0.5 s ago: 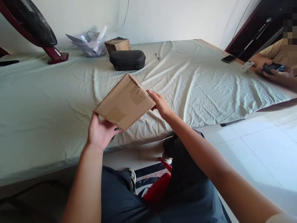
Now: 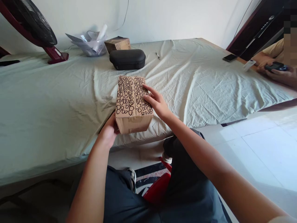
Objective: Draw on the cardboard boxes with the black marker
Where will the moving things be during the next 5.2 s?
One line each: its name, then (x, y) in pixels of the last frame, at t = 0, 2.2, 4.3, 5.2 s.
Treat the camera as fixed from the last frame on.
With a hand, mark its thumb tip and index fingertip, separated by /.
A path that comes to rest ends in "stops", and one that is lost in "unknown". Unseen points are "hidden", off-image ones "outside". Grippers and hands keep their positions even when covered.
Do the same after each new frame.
cardboard box with black scribbles: (134, 104) (134, 99) (115, 98) (119, 91)
left hand: (121, 112)/(124, 113) (135, 116)/(111, 95) (91, 115)/(105, 111) (105, 120)/(103, 98)
right hand: (141, 95)/(140, 86) (144, 98)/(150, 91) (133, 117)/(128, 88) (135, 100)/(133, 84)

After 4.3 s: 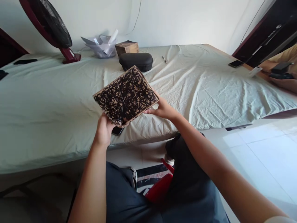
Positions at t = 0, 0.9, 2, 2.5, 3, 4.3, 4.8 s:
cardboard box with black scribbles: (126, 97) (131, 90) (135, 100) (144, 96) (139, 104) (135, 109) (135, 110)
black marker: hidden hidden hidden (167, 104) (167, 104) (154, 101) (155, 102)
left hand: (105, 111)/(116, 109) (118, 116)/(116, 96) (132, 117)/(119, 98) (126, 109)/(138, 103) (131, 116)/(133, 108) (125, 124)/(127, 113) (124, 124)/(127, 113)
right hand: (142, 115)/(139, 88) (146, 99)/(143, 85) (150, 92)/(145, 92) unknown

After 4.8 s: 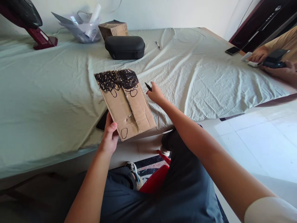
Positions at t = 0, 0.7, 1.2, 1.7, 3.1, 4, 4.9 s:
cardboard box with black scribbles: (125, 103) (126, 100) (127, 102) (128, 102) (109, 100) (113, 95) (115, 100)
black marker: (147, 93) (154, 98) (145, 97) (139, 95) (145, 96) (139, 90) (139, 90)
left hand: (113, 120)/(117, 108) (120, 122)/(116, 102) (125, 125)/(115, 103) (125, 124)/(116, 103) (93, 114)/(105, 106) (101, 111)/(110, 107) (89, 108)/(107, 107)

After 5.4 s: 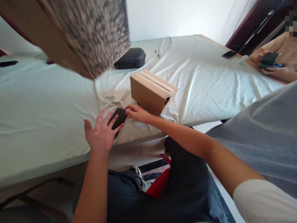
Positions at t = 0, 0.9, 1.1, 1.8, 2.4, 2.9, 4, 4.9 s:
plain cardboard box with a torn corner: (152, 92) (131, 84) (124, 108) (138, 124) (131, 107) (121, 96) (130, 91) (129, 107)
left hand: (86, 115)/(105, 109) (82, 115)/(91, 107) (71, 120)/(88, 107) (117, 144)/(117, 116) (118, 139)/(107, 109) (116, 128)/(97, 103) (133, 134)/(106, 102) unknown
right hand: (124, 109)/(122, 111) (147, 104)/(153, 61) (142, 112)/(150, 62) (152, 108)/(143, 71) (153, 106)/(144, 72) (152, 94)/(143, 74) (149, 110)/(137, 102) (146, 92)/(134, 102)

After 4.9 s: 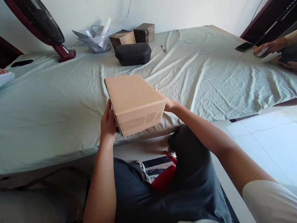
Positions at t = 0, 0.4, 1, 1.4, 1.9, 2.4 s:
plain cardboard box with a torn corner: (134, 104) (131, 105) (132, 101) (133, 96) (137, 98) (136, 98)
right hand: (151, 90)/(138, 100) (147, 92)/(141, 105) (148, 92)/(139, 93) (149, 96)/(145, 80) stops

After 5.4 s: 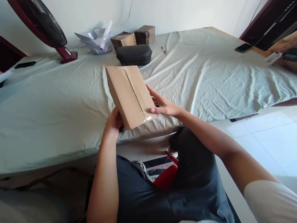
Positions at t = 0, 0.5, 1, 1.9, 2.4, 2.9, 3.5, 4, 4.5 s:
plain cardboard box with a torn corner: (131, 97) (118, 101) (126, 100) (129, 98) (130, 96) (129, 99) (126, 105) (127, 104) (132, 106)
black marker: (157, 105) (157, 105) (157, 105) (157, 105) (157, 105) (152, 101) (149, 98) (160, 85) (152, 60)
right hand: (150, 114)/(143, 83) (140, 141)/(129, 101) (137, 124)/(143, 93) (147, 117)/(144, 77) (147, 118)/(144, 78) (149, 108)/(137, 87) (150, 101)/(146, 96) (155, 89)/(155, 86) (127, 36)/(125, 56)

